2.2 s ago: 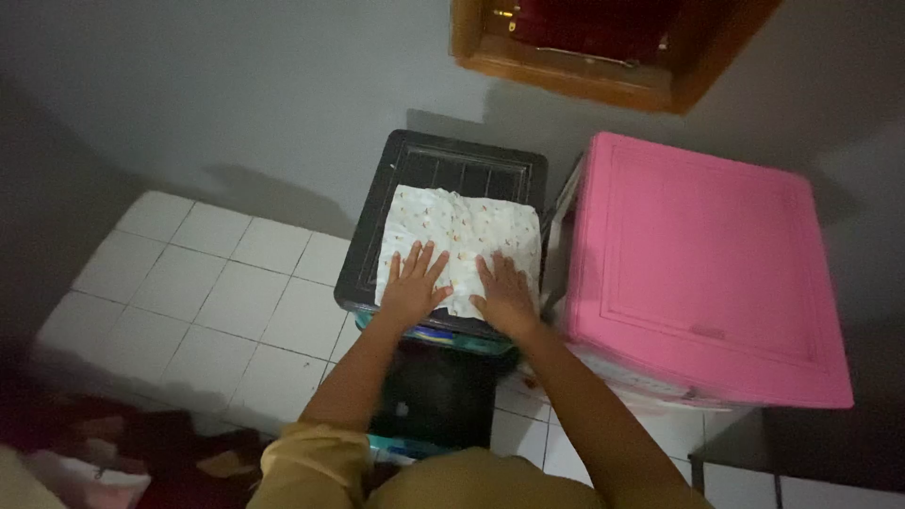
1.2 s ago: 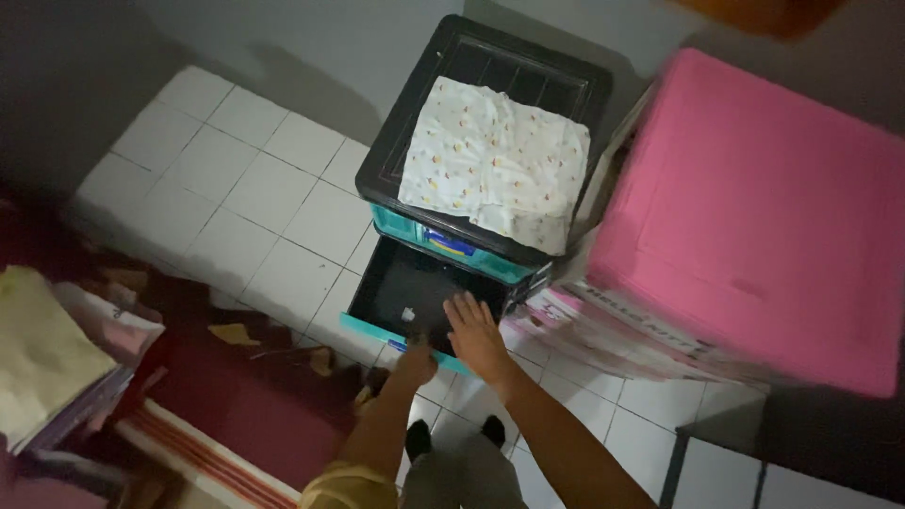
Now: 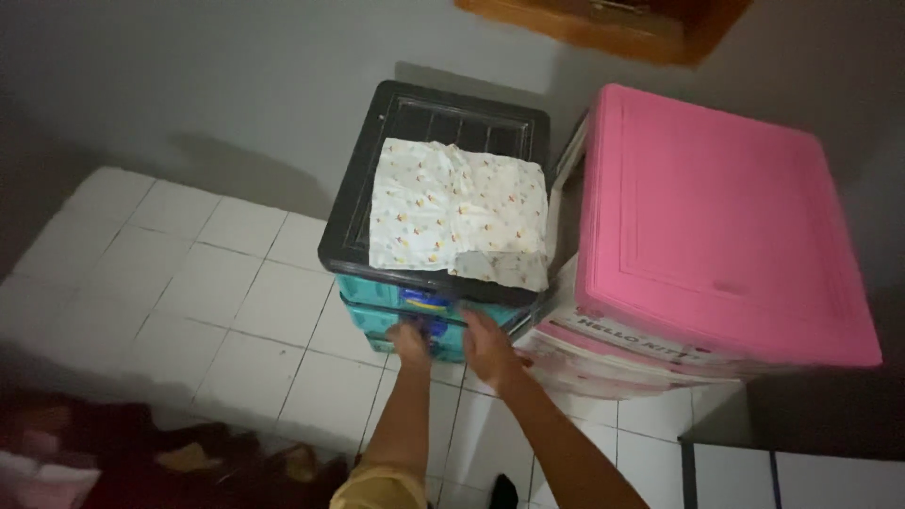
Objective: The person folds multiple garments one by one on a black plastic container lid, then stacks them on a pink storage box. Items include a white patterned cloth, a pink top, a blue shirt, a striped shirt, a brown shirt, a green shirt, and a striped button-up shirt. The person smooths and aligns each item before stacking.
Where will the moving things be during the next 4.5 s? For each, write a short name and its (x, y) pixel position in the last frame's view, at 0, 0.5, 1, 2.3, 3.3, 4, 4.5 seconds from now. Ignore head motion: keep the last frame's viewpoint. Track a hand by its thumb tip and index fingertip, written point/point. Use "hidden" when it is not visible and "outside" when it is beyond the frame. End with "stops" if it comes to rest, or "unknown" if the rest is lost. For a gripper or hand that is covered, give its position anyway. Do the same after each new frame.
white patterned cloth: (460, 212) (487, 231) (460, 235) (458, 212) (452, 187) (444, 179) (438, 192)
left hand: (410, 318)/(411, 313) (452, 274)/(453, 251) (452, 281)/(434, 251) (448, 223)/(431, 187) (439, 245)/(402, 226) (410, 243)/(409, 231) (414, 146)/(411, 110)
right hand: (467, 333)/(463, 311) (501, 280)/(500, 249) (522, 255)/(519, 241) (511, 169)/(510, 174) (490, 205)/(487, 173) (477, 259)/(460, 249) (476, 168)/(479, 132)

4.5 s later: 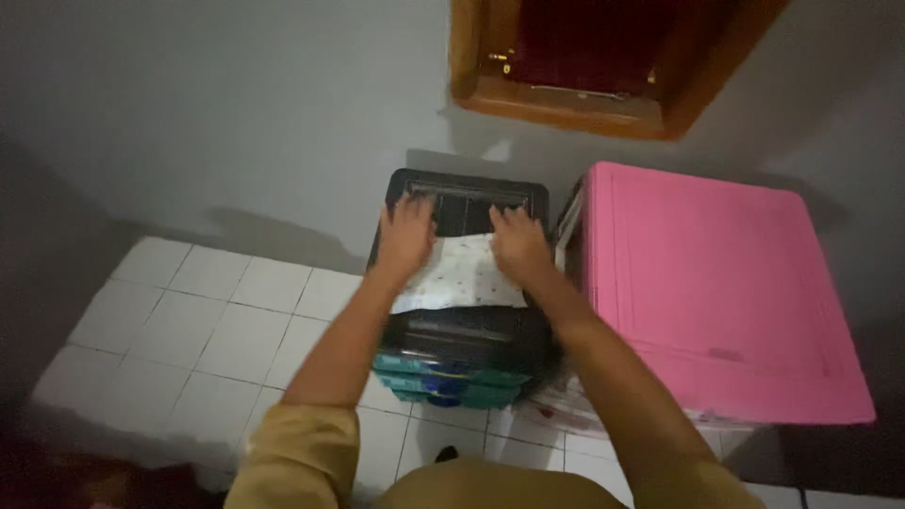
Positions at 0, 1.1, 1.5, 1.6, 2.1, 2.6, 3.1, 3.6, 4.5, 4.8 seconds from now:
white patterned cloth: (460, 273) (455, 275) (465, 278) (502, 278) (692, 259) (663, 258) (690, 272) stops
left hand: (433, 224)/(429, 193) (411, 307)/(426, 274) (417, 265)/(437, 253) (445, 241)/(468, 230) (608, 286)/(649, 263) (650, 264)/(645, 229) (640, 267)/(632, 231) (454, 350)/(433, 318) outside outside
right hand: (491, 240)/(492, 207) (485, 318)/(467, 274) (516, 280)/(501, 264) (551, 259)/(538, 237) (723, 302)/(711, 274) (651, 261)/(662, 236) (660, 271)/(680, 244) (449, 341)/(437, 311) outside outside

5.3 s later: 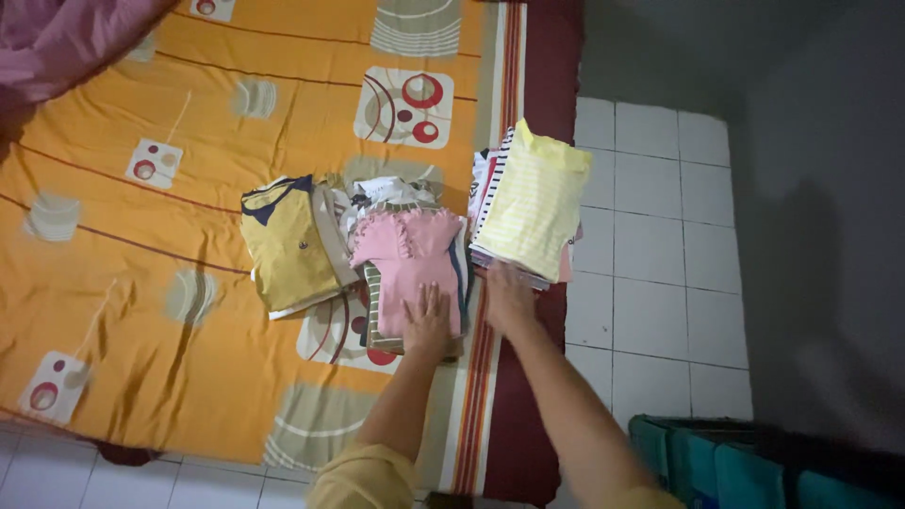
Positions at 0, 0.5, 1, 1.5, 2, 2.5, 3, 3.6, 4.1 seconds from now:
pink ruffled top: (412, 269) (421, 269) (605, 360) outside outside outside outside outside outside
left hand: (446, 324)/(444, 290) (449, 310)/(457, 289) (576, 419)/(614, 401) outside outside outside outside outside outside
right hand: (493, 294)/(489, 269) (466, 287)/(462, 288) (592, 347)/(584, 320) outside outside outside outside outside outside

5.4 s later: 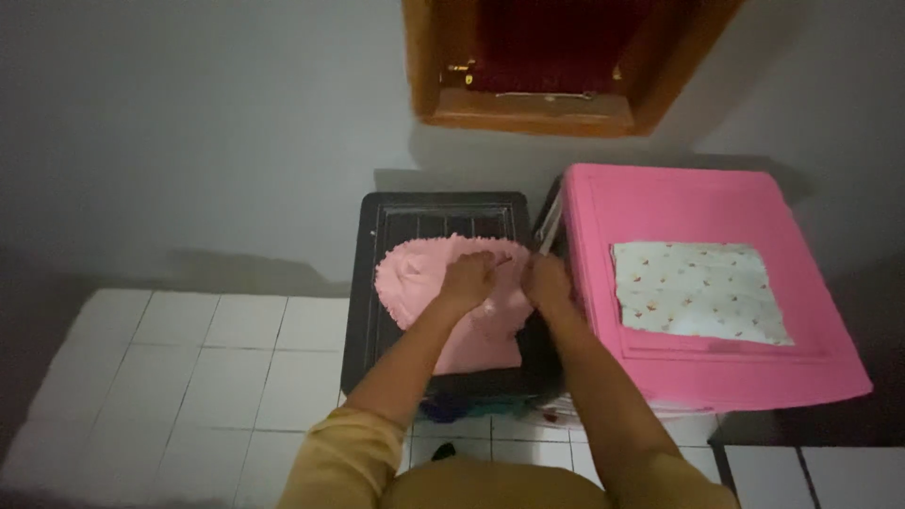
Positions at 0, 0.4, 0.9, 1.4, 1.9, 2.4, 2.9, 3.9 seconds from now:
pink ruffled top: (460, 298) (452, 302) (466, 301) (464, 311) (465, 232) (443, 290) (426, 287) (428, 285)
left hand: (490, 273)/(503, 259) (479, 268)/(475, 225) (412, 286)/(414, 262) (420, 295)/(422, 267) (418, 210)/(421, 195) (397, 303)/(390, 304) (398, 329)/(411, 296) (405, 276)/(391, 238)
right hand: (529, 270)/(533, 270) (525, 265)/(527, 253) (486, 271)/(481, 236) (499, 283)/(503, 261) (540, 217)/(534, 204) (473, 304)/(468, 305) (459, 271)/(455, 259) (497, 255)/(490, 238)

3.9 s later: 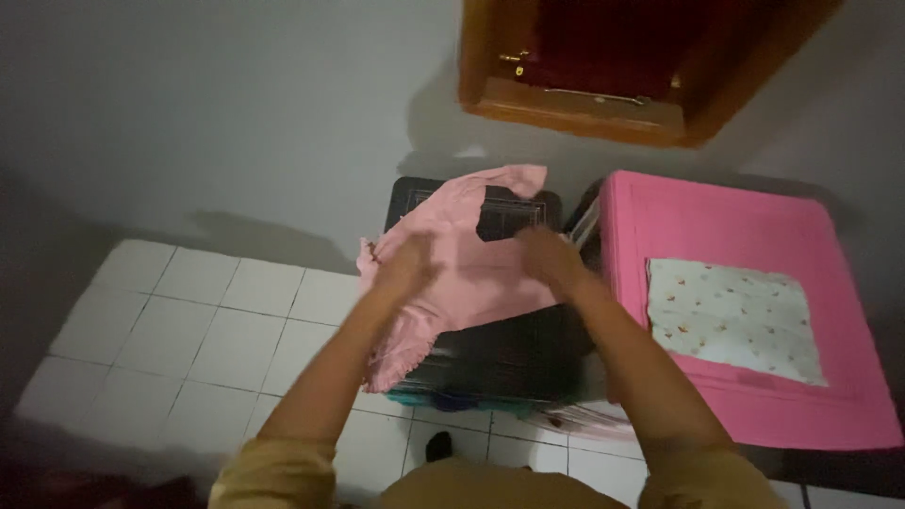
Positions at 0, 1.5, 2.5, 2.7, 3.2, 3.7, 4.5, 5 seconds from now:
pink ruffled top: (455, 269) (464, 274) (450, 269) (452, 267) (452, 267) (452, 267) (461, 274) (479, 287)
left hand: (434, 257)/(425, 217) (444, 282)/(448, 271) (404, 314)/(416, 282) (426, 326)/(433, 283) (456, 324)/(437, 278) (445, 309)/(433, 272) (404, 259)/(396, 238) (436, 219)/(422, 209)
right hand: (527, 248)/(523, 230) (515, 285)/(514, 278) (474, 320)/(482, 281) (471, 318)/(483, 280) (477, 320)/(493, 283) (478, 314)/(492, 279) (525, 271)/(523, 252) (537, 256)/(543, 231)

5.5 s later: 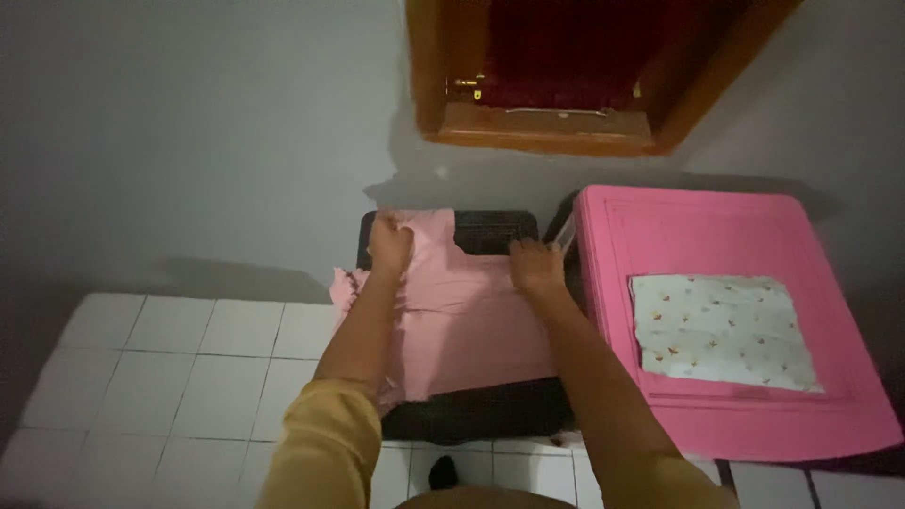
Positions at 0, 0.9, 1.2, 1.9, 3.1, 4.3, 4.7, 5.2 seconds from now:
pink ruffled top: (457, 314) (410, 322) (415, 321) (418, 331) (419, 343) (415, 337) (411, 339) (418, 335)
left hand: (402, 225)/(395, 214) (386, 340)/(383, 328) (369, 325)/(359, 316) (361, 306)/(356, 299) (407, 287)/(415, 272) (381, 343)/(385, 324) (394, 333)/(395, 319) (389, 348)/(389, 324)
right hand: (520, 265)/(519, 257) (476, 313)/(477, 301) (484, 327)/(483, 313) (495, 311)/(497, 286) (448, 275)/(446, 253) (494, 327)/(496, 312) (501, 283)/(498, 279) (497, 333)/(502, 326)

